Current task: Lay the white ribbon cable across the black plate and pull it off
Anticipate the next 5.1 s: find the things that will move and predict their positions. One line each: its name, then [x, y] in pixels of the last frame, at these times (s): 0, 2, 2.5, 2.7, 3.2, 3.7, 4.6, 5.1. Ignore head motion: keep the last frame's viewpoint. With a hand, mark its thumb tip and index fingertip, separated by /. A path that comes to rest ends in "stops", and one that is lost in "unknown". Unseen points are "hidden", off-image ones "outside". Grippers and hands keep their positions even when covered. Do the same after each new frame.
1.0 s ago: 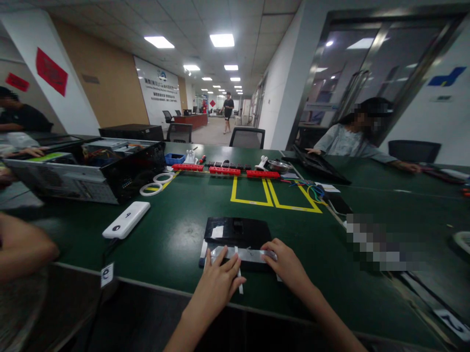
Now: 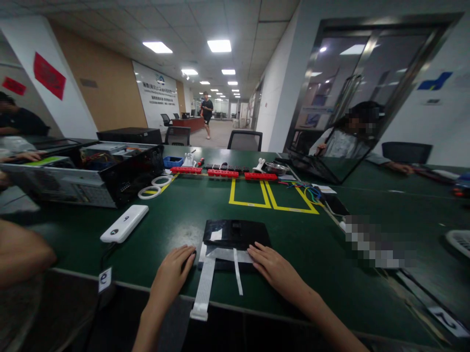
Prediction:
black plate: [236, 245] [341, 276] [307, 263] [295, 259] [270, 249] [247, 247] stops
white ribbon cable: [234, 255] hidden hidden hidden [286, 304] [256, 320] [241, 259] [242, 257]
left hand: [194, 258]/[197, 249] [199, 258]/[202, 250] [197, 258]/[202, 250] [197, 258]/[202, 250] [199, 259]/[203, 250] [208, 274]/[217, 260] [219, 255]/[219, 241] [223, 251]/[228, 244]

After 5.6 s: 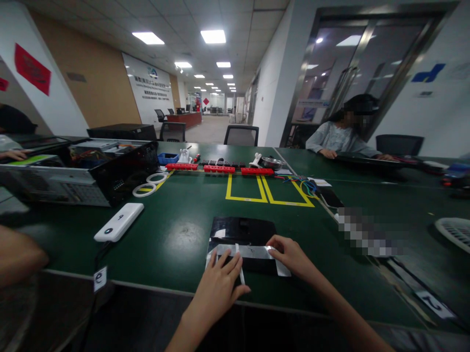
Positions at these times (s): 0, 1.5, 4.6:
black plate: [242, 242] [248, 242] [309, 257]
white ribbon cable: [237, 251] [241, 250] [390, 327]
left hand: [250, 289]/[247, 259] [198, 250]/[201, 242] [197, 250]/[201, 244]
right hand: [270, 249]/[267, 250] [259, 262]/[252, 239] [350, 277]/[347, 264]

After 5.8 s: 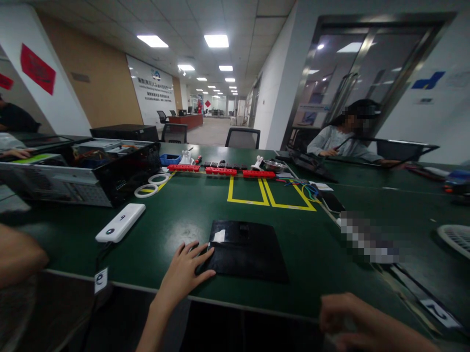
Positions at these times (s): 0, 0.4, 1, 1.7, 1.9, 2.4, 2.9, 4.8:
black plate: [244, 248] [244, 248] [244, 248] [244, 248] [244, 248] [244, 248] [244, 248] [342, 271]
white ribbon cable: hidden hidden [239, 258] [241, 257] [243, 257] [244, 256] [244, 257] [340, 282]
left hand: [212, 271]/[215, 249] [208, 265]/[214, 253] [214, 262]/[215, 249] [241, 271]/[240, 254] [257, 288]/[248, 257] [253, 287]/[249, 257] [252, 286]/[248, 256] unknown

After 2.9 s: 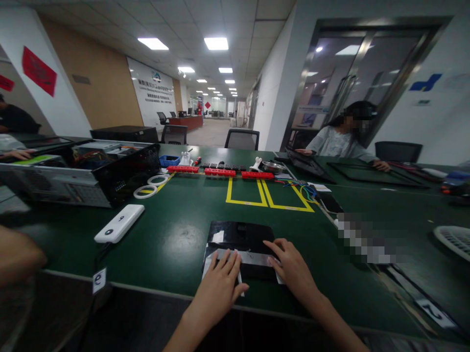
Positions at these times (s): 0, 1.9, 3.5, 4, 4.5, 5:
black plate: [242, 248] [335, 270] [336, 274] [300, 268] [276, 263] [250, 254]
white ribbon cable: [239, 257] [334, 281] hidden hidden [338, 333] [294, 327]
right hand: [273, 256]/[264, 243] [355, 289]/[339, 265] unknown

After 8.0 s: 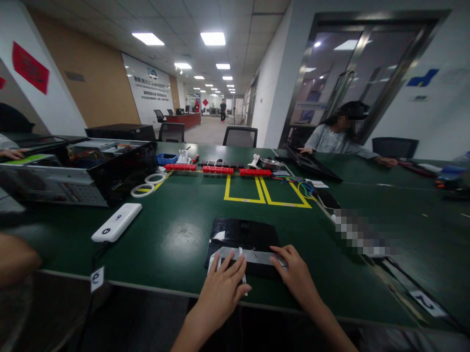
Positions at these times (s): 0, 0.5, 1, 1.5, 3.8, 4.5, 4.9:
black plate: [244, 245] [244, 245] [244, 246] [258, 248] [333, 264] [278, 255] [252, 251]
white ribbon cable: [241, 255] [240, 255] [238, 254] [253, 254] hidden hidden [297, 314]
left hand: [248, 286]/[251, 261] [245, 281]/[247, 254] [183, 253]/[185, 244] stops
right hand: [274, 255]/[268, 248] [273, 256]/[269, 247] [253, 262]/[247, 244] [267, 265]/[257, 246] unknown

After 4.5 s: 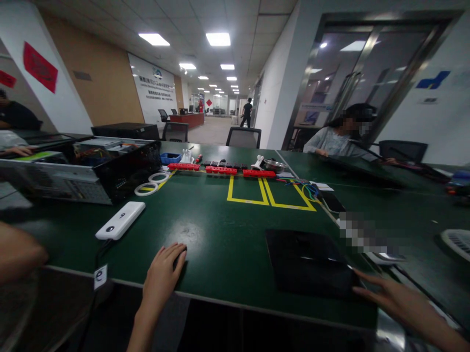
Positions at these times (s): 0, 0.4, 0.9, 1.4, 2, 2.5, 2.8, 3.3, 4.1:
black plate: [284, 259] [257, 254] [238, 250] stops
white ribbon cable: hidden [304, 321] [268, 333] [241, 341] [239, 258] [237, 259] [237, 259] [237, 258] [238, 255]
left hand: [186, 254]/[187, 246] [185, 255]/[187, 246] [194, 266]/[192, 248] [192, 265]/[199, 256] [209, 255]/[213, 244] [220, 263]/[226, 254] [242, 282]/[246, 262] [236, 278]/[244, 263] [241, 277]/[246, 258]

